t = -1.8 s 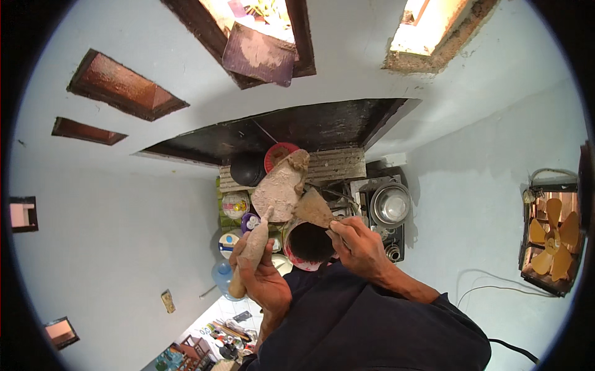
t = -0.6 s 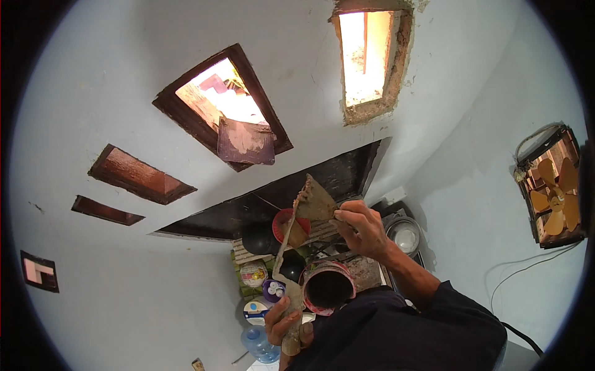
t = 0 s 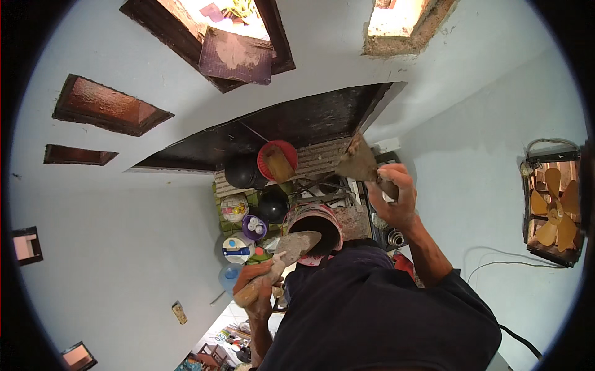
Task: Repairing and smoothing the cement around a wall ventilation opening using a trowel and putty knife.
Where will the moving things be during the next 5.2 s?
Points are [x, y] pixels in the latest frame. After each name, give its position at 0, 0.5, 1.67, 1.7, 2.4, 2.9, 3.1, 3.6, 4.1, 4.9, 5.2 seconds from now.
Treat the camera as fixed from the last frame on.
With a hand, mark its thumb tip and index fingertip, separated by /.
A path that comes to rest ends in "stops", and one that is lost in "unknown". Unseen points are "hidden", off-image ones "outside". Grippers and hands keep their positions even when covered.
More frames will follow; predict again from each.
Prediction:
wooden-handled masonry trowel: [281, 261] [295, 247] stops
metal putty knife: [365, 170] [351, 152] outside outside [369, 0] [413, 8] outside outside [395, 0] [394, 2] outside
left hand: [266, 281]/[265, 270] [289, 246]/[287, 243] [286, 244]/[283, 241] [287, 244]/[283, 241] [286, 242]/[282, 240] [244, 234]/[253, 230] [249, 234]/[254, 226] [246, 242]/[238, 233] [269, 88]/[248, 41] outside outside
right hand: [365, 184]/[381, 172] [361, 171]/[371, 147] outside [400, 1]/outside [374, 47]/[379, 19] [424, 31]/[416, 23] [407, 16]/[409, 18] outside [390, 23]/[394, 25] [391, 33]/[397, 32] [377, 3]/outside

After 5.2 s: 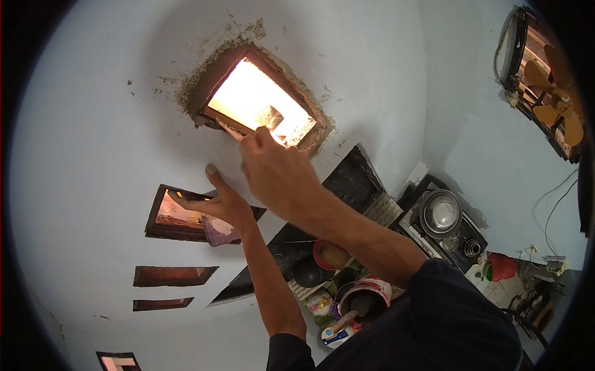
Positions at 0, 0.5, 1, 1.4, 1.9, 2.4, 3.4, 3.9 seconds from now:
metal putty knife: [237, 135] [261, 139] [311, 183] [354, 237] [343, 209] [327, 176] [296, 158] [285, 133]
left hand: [212, 166]/[176, 187] [194, 162]/[180, 185] [191, 166]/[174, 180] [185, 173]/[166, 190] [183, 175]/[162, 182] [184, 176]/[164, 184] [190, 170]/[175, 196] [190, 170]/[176, 186]
right hand: [248, 160]/[249, 150] [269, 157]/[275, 150] [326, 193]/[327, 184] [360, 244]/[357, 240] [355, 217]/[352, 210] [336, 194]/[337, 177] [298, 169]/[298, 160] [297, 144]/[300, 140]

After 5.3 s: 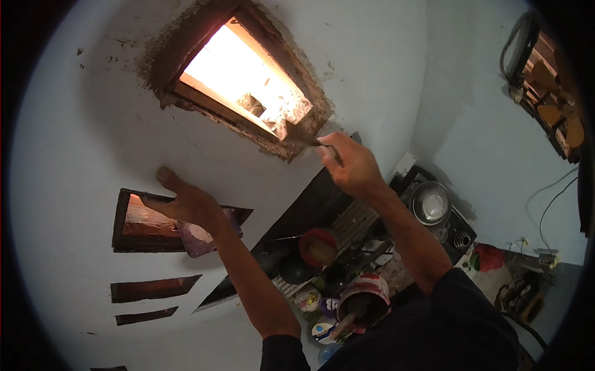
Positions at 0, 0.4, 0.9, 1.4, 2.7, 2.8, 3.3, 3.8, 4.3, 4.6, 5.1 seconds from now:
wooden-handled masonry trowel: [351, 318] [351, 318] [351, 318] [351, 318] [351, 318] [351, 318] [351, 318] [347, 324] [295, 359] [309, 350] [337, 347]
metal putty knife: [311, 140] [288, 135] [278, 151] [280, 119] [349, 229] [355, 226] [371, 298] [368, 301] [366, 305] hidden hidden
left hand: [160, 164]/[146, 182] [155, 170]/[144, 190] [157, 170]/[143, 186] [152, 175]/[132, 195] [191, 191]/[164, 190] [211, 215]/[182, 203] [347, 330]/[332, 327] [358, 328]/[342, 325] outside [323, 342]/[317, 337] [356, 314]/[350, 315]
right hand: [322, 152]/[323, 140] [301, 150]/[304, 137] [291, 177]/[297, 164] [280, 146]/[276, 139] [364, 237]/[359, 222] [371, 236]/[365, 220] [386, 295]/[381, 288] [380, 309]/[380, 305] [382, 305]/[378, 299] [372, 315]/[371, 307] [380, 293]/[375, 290]

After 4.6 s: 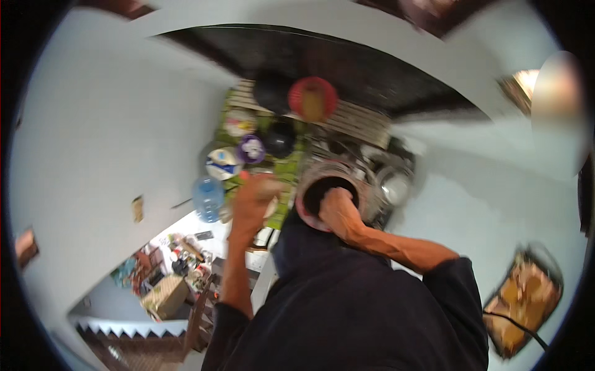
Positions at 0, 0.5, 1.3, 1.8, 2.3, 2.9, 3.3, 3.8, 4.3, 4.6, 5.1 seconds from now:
wooden-handled masonry trowel: [264, 192] [269, 206] [265, 204] [290, 229] [334, 211] [355, 224] stops
metal putty knife: hidden hidden [333, 205] [379, 177] [395, 166] [552, 119] [544, 83] [550, 75] [545, 90] [543, 96] [554, 92]
left hand: [276, 193]/[276, 183] [318, 196]/[308, 189] [314, 198]/[300, 195] [245, 233]/[253, 226] [311, 217]/[307, 203] [303, 174]/[295, 155] [421, 95]/[435, 53] unknown
right hand: [327, 211]/[332, 205] [334, 197]/[332, 190] [344, 202]/[346, 199] [397, 178]/[394, 172] [409, 188]/[404, 173] [546, 133]/[547, 125] [533, 97]/[535, 95] [532, 85]/[536, 85] [537, 105]/[539, 101] [534, 111]/[535, 107] [542, 111]/[545, 109]

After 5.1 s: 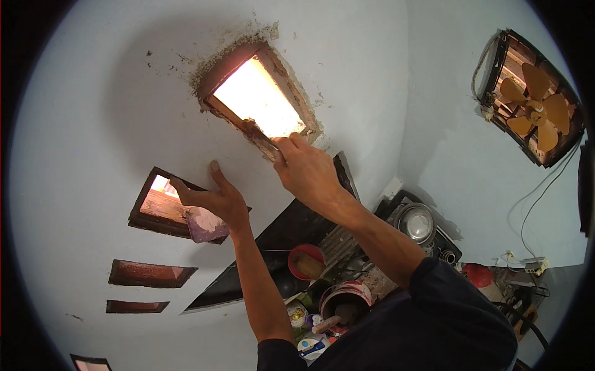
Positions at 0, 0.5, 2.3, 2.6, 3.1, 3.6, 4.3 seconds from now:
metal putty knife: [263, 140] [253, 141] [269, 155] [264, 143] [264, 144] [266, 143] [262, 146]
right hand: [280, 159]/[281, 149] [264, 167]/[264, 153] [279, 171]/[280, 161] [273, 149]/[277, 145] [278, 154]/[279, 143] [280, 154]/[281, 146] [275, 171]/[276, 164]

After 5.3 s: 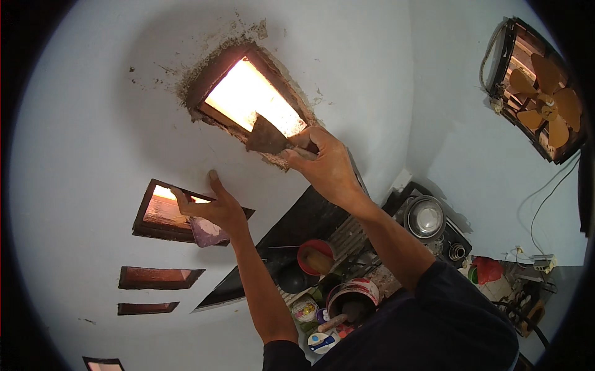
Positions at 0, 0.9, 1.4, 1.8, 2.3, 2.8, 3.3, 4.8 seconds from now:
metal putty knife: [275, 141] [234, 158] [245, 153] [254, 144] [262, 149] [264, 147] [255, 144] [257, 151]
right hand: [290, 157]/[297, 143] [241, 177]/[245, 166] [246, 168]/[253, 161] [267, 147]/[265, 141] [268, 155]/[270, 148] [273, 149]/[275, 146] [260, 151]/[263, 146] [269, 166]/[275, 165]

